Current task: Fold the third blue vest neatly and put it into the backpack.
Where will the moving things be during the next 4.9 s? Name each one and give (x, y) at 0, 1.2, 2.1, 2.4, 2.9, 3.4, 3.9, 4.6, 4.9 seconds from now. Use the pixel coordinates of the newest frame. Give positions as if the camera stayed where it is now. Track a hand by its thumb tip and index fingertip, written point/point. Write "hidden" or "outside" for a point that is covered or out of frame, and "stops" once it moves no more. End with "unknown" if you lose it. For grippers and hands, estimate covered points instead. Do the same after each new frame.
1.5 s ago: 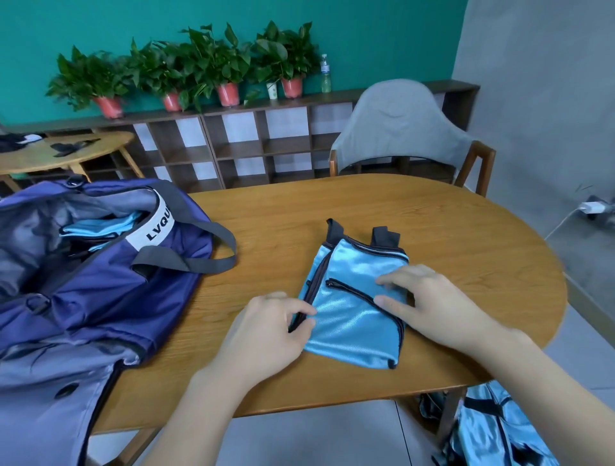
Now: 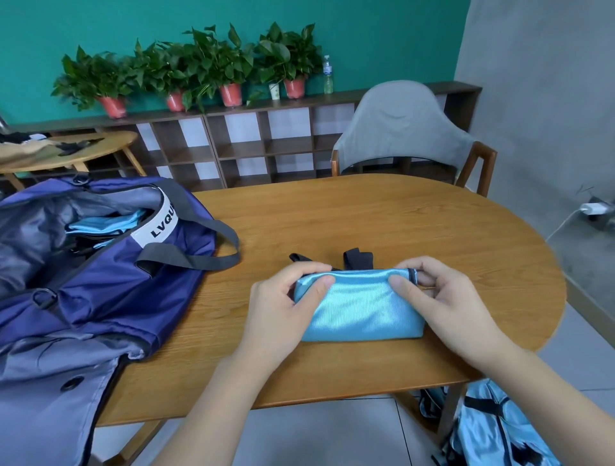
folded light blue vest with black trim: (359, 305) (342, 297) (354, 302) (318, 289) (142, 317) (3, 226) (46, 209) (101, 206) (103, 205)
left hand: (328, 279)/(329, 272) (351, 297)/(343, 303) (329, 292)/(339, 286) (294, 280)/(314, 270) (166, 317)/(152, 279) (21, 235)/(15, 226) (61, 219)/(70, 218) (107, 212)/(112, 208) (113, 218)/(118, 219)
right hand: (393, 279)/(390, 276) (360, 293)/(374, 276) (380, 274)/(380, 256) (356, 289)/(357, 291) (228, 300)/(226, 285) (74, 222)/(83, 217) (107, 214)/(102, 204) (134, 206)/(152, 202) (129, 196)/(151, 198)

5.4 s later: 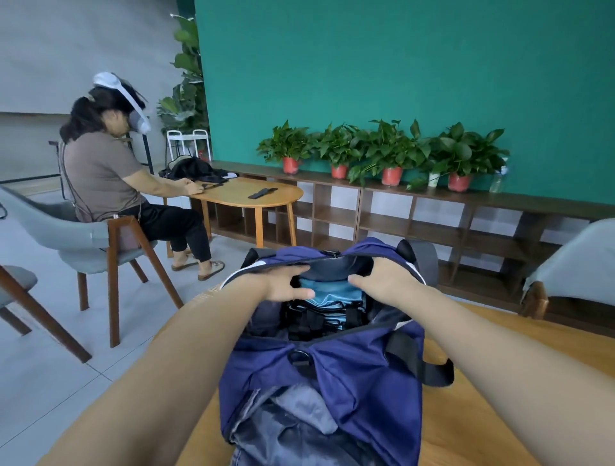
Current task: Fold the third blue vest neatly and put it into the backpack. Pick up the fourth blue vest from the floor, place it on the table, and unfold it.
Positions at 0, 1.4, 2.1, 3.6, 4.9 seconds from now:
folded light blue vest with black trim: (330, 293) (333, 314) stops
left hand: (315, 293)/(306, 266) outside outside outside unknown
right hand: (351, 275)/(361, 273) outside unknown

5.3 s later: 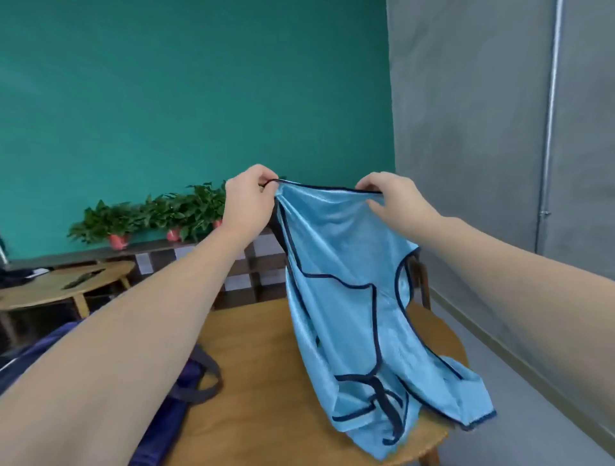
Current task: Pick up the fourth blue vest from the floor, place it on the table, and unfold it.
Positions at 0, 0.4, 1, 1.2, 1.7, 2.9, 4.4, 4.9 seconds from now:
light blue vest with black trim: (360, 307) (297, 281) (291, 275) (285, 246) (274, 243) (300, 351) (300, 348) (292, 258)
left hand: (272, 183)/(276, 182) (234, 176)/(237, 177) (243, 169)/(242, 174) (219, 124)/(215, 129) (207, 142)/(206, 154) (283, 395)/(284, 383) (256, 301)/(266, 301) (212, 183)/(219, 182)
right hand: (373, 202)/(362, 192) (338, 176)/(337, 178) (341, 164)/(346, 166) (331, 125)/(348, 132) (341, 123)/(366, 137) (296, 375)/(301, 367) (320, 319)/(324, 319) (343, 184)/(344, 186)

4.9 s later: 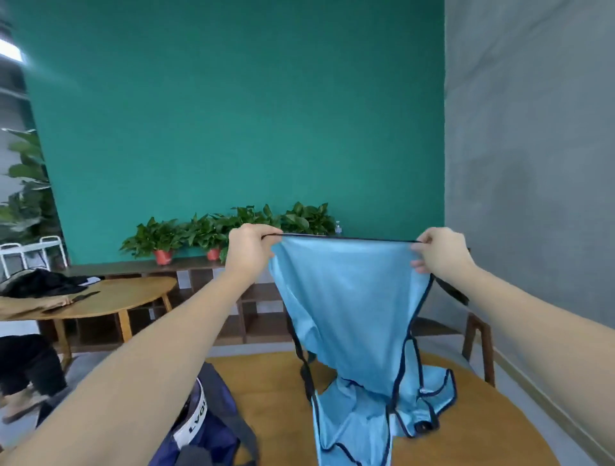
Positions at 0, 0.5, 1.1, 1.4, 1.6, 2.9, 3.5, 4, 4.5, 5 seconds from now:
light blue vest with black trim: (357, 336) (353, 344) (352, 368) (357, 387) (359, 395) (361, 416) (359, 426) outside outside outside
left hand: (273, 238)/(280, 237) (280, 273)/(279, 280) (297, 313)/(300, 318) (302, 364)/(303, 363) (312, 406)/(312, 404) (329, 394)/(312, 399) (285, 447)/(280, 446) outside outside/(307, 451) (315, 426)/(317, 429)
right hand: (417, 247)/(418, 248) (417, 267)/(421, 272) (410, 310)/(412, 319) (404, 361)/(405, 359) (397, 395)/(398, 393) (401, 428)/(413, 435) (446, 433)/(441, 423) outside (404, 463)/(392, 451) (352, 426)/(353, 422)

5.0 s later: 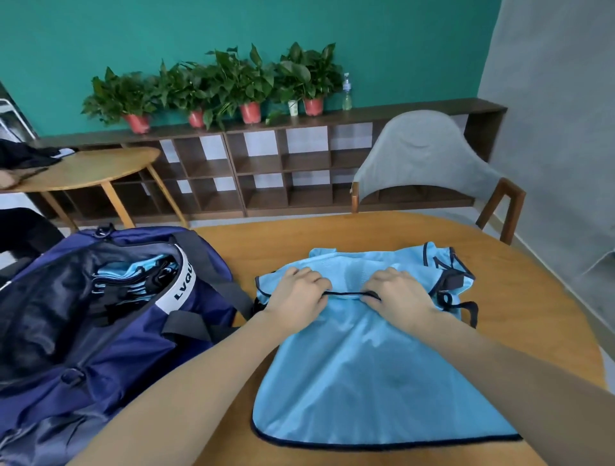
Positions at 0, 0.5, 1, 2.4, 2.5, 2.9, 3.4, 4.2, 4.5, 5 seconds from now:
light blue vest with black trim: (365, 331) (376, 343) (374, 358) (435, 424) (449, 413) outside hidden (389, 290) (377, 262) outside
left hand: (319, 293)/(321, 295) (272, 290)/(285, 288) (232, 437)/(262, 434) (250, 385)/(255, 390) (235, 325)/(236, 338) unknown
right hand: (361, 293)/(361, 289) (444, 283)/(434, 279) (521, 436)/(475, 422) outside outside unknown

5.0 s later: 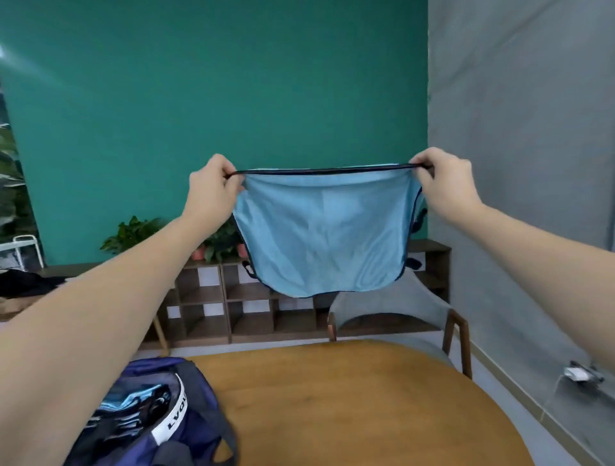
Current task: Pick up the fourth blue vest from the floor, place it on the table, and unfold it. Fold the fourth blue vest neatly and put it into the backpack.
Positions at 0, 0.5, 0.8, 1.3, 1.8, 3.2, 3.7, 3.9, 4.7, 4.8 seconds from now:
light blue vest with black trim: (327, 231) (341, 455) outside outside outside outside outside outside outside outside
left hand: (237, 176)/(232, 180) outside outside (292, 422)/(289, 406) (303, 397)/(297, 382) (293, 375)/(287, 359) (293, 375)/(294, 360) (291, 373)/(292, 362) (292, 383)/(291, 368) (293, 387)/(293, 375)
right hand: (422, 167)/(413, 165) outside outside (438, 433)/(440, 421) (318, 405)/(317, 402) (319, 371)/(321, 367) (321, 378)/(314, 369) (322, 378)/(314, 368) (309, 391)/(308, 382) (309, 392)/(309, 387)

